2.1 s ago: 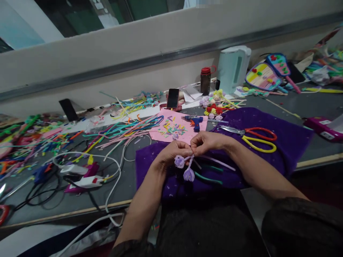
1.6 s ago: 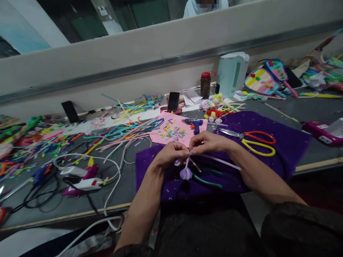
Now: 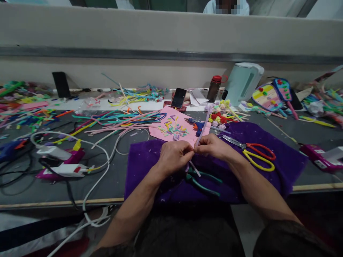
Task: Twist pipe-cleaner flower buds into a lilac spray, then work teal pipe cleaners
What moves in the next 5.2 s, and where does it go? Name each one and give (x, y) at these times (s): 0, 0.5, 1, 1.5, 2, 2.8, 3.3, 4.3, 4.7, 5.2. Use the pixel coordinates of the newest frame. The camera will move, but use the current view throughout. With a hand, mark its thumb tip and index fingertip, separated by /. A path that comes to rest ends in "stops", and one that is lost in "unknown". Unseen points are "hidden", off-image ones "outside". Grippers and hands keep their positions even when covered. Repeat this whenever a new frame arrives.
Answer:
lilac pipe-cleaner flower spray: (195, 148) (188, 152) (183, 161) (185, 158) (184, 149) (187, 151) (193, 150) (193, 152) (190, 155) (197, 148)
left hand: (193, 154)/(193, 154) (190, 149)/(188, 151) (191, 151)/(184, 155) (190, 150)/(190, 150) (188, 143)/(186, 145) (192, 146)/(190, 149) (194, 150)/(193, 151) (193, 148)/(194, 150) (196, 152)/(193, 153) (195, 151)/(194, 152)
right hand: (196, 151)/(196, 154) (197, 147)/(187, 142) (196, 150)/(189, 149) (196, 145)/(195, 149) (209, 118)/(202, 123) (196, 144)/(192, 142) (196, 146)/(199, 151) (199, 145)/(194, 144) (200, 148)/(195, 148) (198, 148)/(201, 152)

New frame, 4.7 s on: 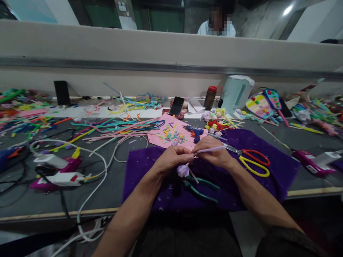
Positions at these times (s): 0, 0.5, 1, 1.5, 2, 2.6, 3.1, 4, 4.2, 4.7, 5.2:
lilac pipe-cleaner flower spray: (189, 161) (195, 154) (189, 155) (190, 150) (194, 152) (192, 155) (192, 152) (193, 153) (193, 152) (188, 158) (190, 163)
left hand: (194, 158)/(191, 160) (193, 158)/(193, 158) (189, 149)/(190, 150) (190, 148)/(188, 143) (188, 145)/(191, 145) (194, 153)/(198, 159) (192, 151)/(189, 154) (192, 149)/(191, 148) (194, 151)/(192, 151) (188, 156)/(187, 160) (193, 161)/(190, 161)
right hand: (198, 155)/(194, 155) (196, 154)/(199, 158) (202, 146)/(202, 138) (193, 148)/(192, 148) (196, 149)/(197, 151) (196, 152)/(194, 151) (196, 149)/(194, 147) (196, 148)/(196, 149) (195, 147)/(195, 149) (195, 156)/(189, 152) (197, 159)/(193, 158)

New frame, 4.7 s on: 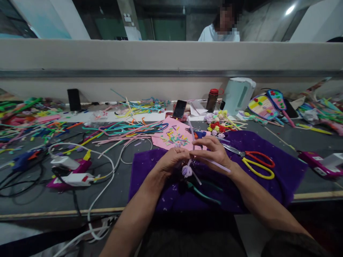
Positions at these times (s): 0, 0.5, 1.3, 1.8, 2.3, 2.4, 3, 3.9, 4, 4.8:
lilac pipe-cleaner flower spray: (190, 159) (192, 164) (190, 151) (194, 163) (193, 163) (194, 162) (195, 159) (193, 160) (193, 160) (191, 152)
left hand: (191, 158)/(190, 161) (195, 162)/(192, 163) (191, 153)/(189, 154) (197, 161)/(196, 164) (198, 160)/(194, 163) (198, 160)/(195, 162) (197, 156)/(196, 160) (196, 155)/(195, 161) (197, 154)/(195, 160) (191, 146)/(194, 150)
right hand: (197, 158)/(191, 153) (199, 160)/(195, 159) (246, 121)/(240, 120) (200, 159)/(195, 154) (201, 160)/(197, 158) (201, 159)/(199, 158) (209, 145)/(204, 149) (198, 157)/(197, 154) (198, 156)/(198, 154) (196, 147)/(198, 147)

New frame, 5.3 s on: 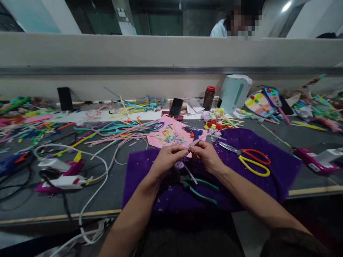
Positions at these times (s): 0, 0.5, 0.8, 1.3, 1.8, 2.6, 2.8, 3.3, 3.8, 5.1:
lilac pipe-cleaner flower spray: (185, 155) (185, 156) (188, 158) (187, 159) (188, 159) (186, 157) (188, 157) (169, 146) (160, 141) (183, 152)
single lilac pipe-cleaner bud with stem: (190, 174) (190, 174) (190, 174) (190, 174) (190, 174) (190, 174) (190, 174) (185, 170) (170, 171) (188, 157)
left hand: (189, 152)/(190, 155) (185, 150)/(187, 153) (190, 154)/(190, 157) (189, 152)/(188, 156) (190, 153)/(190, 155) (189, 148)/(188, 152) (192, 151)/(191, 154) (171, 138)/(171, 139) (161, 136)/(162, 136) (186, 147)/(185, 149)
right hand: (191, 149)/(191, 150) (192, 148)/(190, 152) (191, 149)/(190, 147) (191, 151)/(191, 150) (193, 151)/(191, 150) (191, 147)/(191, 148) (191, 148)/(195, 151) (187, 159)/(185, 159) (177, 155)/(175, 155) (187, 143)/(188, 144)

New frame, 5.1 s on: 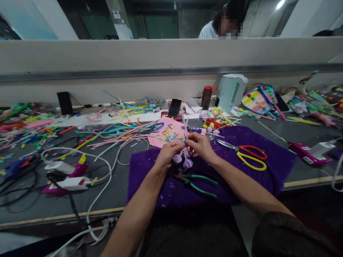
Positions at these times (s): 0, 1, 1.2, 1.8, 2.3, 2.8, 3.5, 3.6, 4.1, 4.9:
lilac pipe-cleaner flower spray: (183, 150) (183, 151) (183, 150) (183, 149) (182, 144) (183, 143) (185, 145) (184, 146) (185, 147) (183, 150)
single lilac pipe-cleaner bud with stem: (188, 153) (187, 154) (187, 154) (188, 149) (190, 142) (190, 144) (190, 146) (190, 146) (189, 151) (190, 153)

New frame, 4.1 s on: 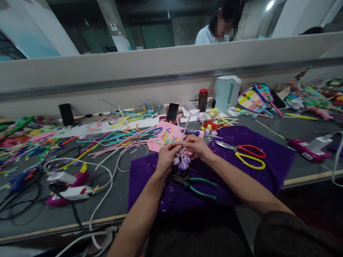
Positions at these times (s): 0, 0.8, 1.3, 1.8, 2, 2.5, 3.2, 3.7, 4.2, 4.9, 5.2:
lilac pipe-cleaner flower spray: (182, 151) (181, 154) (181, 154) (180, 153) (180, 154) (175, 153) (177, 157) (183, 148) (173, 154) (179, 160) (179, 162)
single lilac pipe-cleaner bud with stem: (186, 154) (187, 157) (186, 157) (186, 151) (188, 151) (192, 151) (191, 153) (191, 152) (192, 152) (191, 155) (190, 156)
left hand: (183, 147)/(181, 146) (184, 149)/(184, 148) (184, 150)/(183, 155) (182, 148)/(182, 151) (181, 148)/(181, 151) (176, 147)/(178, 150) (181, 153)/(181, 156) (183, 153)/(184, 154) (176, 148)/(177, 151) (183, 156)/(184, 159) (183, 156)/(185, 160)
right hand: (182, 144)/(184, 147) (183, 147)/(187, 150) (183, 146)/(186, 150) (184, 148)/(183, 147) (184, 146)/(186, 148) (186, 145)/(184, 139) (183, 151)/(180, 150) (183, 147)/(186, 151) (187, 145)/(186, 140) (185, 155)/(183, 151) (186, 156)/(184, 153)

